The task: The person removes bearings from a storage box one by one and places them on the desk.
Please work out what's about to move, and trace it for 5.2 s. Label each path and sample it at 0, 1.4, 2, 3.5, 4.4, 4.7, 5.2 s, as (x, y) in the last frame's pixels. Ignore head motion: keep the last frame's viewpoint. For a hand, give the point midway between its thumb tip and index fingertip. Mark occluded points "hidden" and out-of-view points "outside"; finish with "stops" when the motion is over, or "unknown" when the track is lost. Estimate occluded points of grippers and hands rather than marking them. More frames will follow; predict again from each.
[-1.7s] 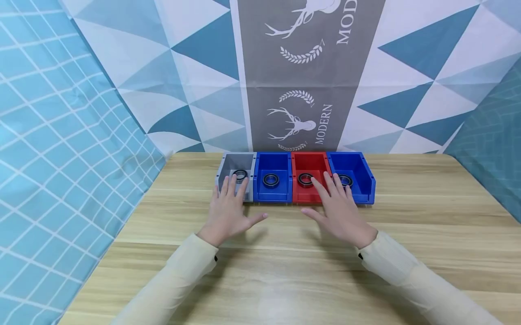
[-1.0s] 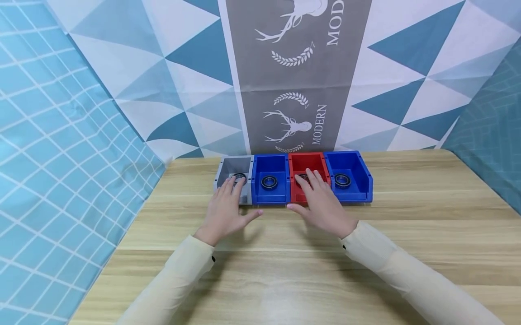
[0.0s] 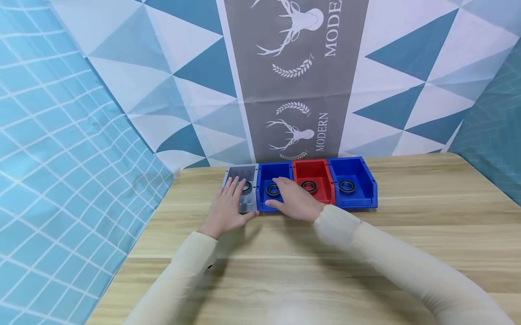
left hand: (246, 196) (244, 192) (243, 189) stops
right hand: (265, 192) (253, 184) (251, 187) stops

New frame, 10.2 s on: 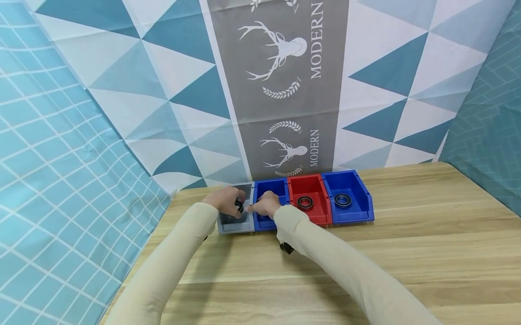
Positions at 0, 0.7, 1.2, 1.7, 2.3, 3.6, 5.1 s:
black and silver ring bearing: (239, 206) (238, 209) (235, 212) (233, 217) (235, 223) (236, 234) (232, 247)
left hand: (237, 210) (236, 215) (234, 217) (232, 223) (234, 229) (236, 241) (232, 254)

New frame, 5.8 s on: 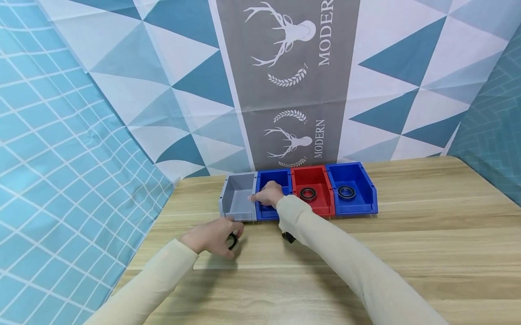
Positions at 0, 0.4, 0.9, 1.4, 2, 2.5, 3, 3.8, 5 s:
black and silver ring bearing: (232, 241) (231, 243) (231, 244) (231, 245) (230, 248) stops
left hand: (231, 248) (229, 251) (228, 253) (229, 255) (228, 256) (228, 259) (227, 261) (228, 260) (228, 257)

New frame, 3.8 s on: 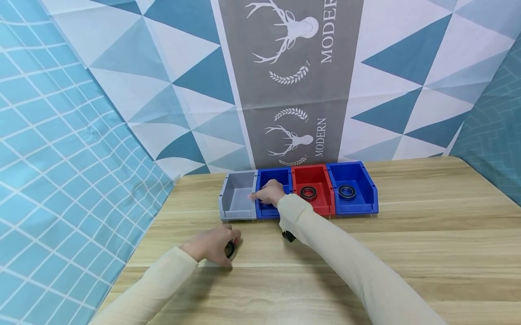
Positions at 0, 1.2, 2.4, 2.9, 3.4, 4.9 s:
left hand: (227, 258) (228, 255) (240, 220) (245, 203) (246, 200) (252, 191)
right hand: (251, 194) (252, 195) (251, 195) (251, 194) (251, 195) (260, 185)

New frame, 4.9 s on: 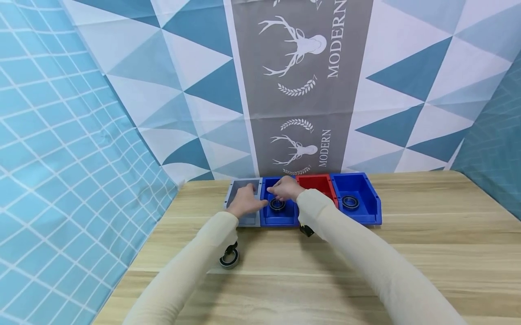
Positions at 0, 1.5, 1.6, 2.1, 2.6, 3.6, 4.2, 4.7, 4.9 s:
right hand: (265, 192) (270, 203) (269, 204) (267, 205) (266, 203) (267, 208) stops

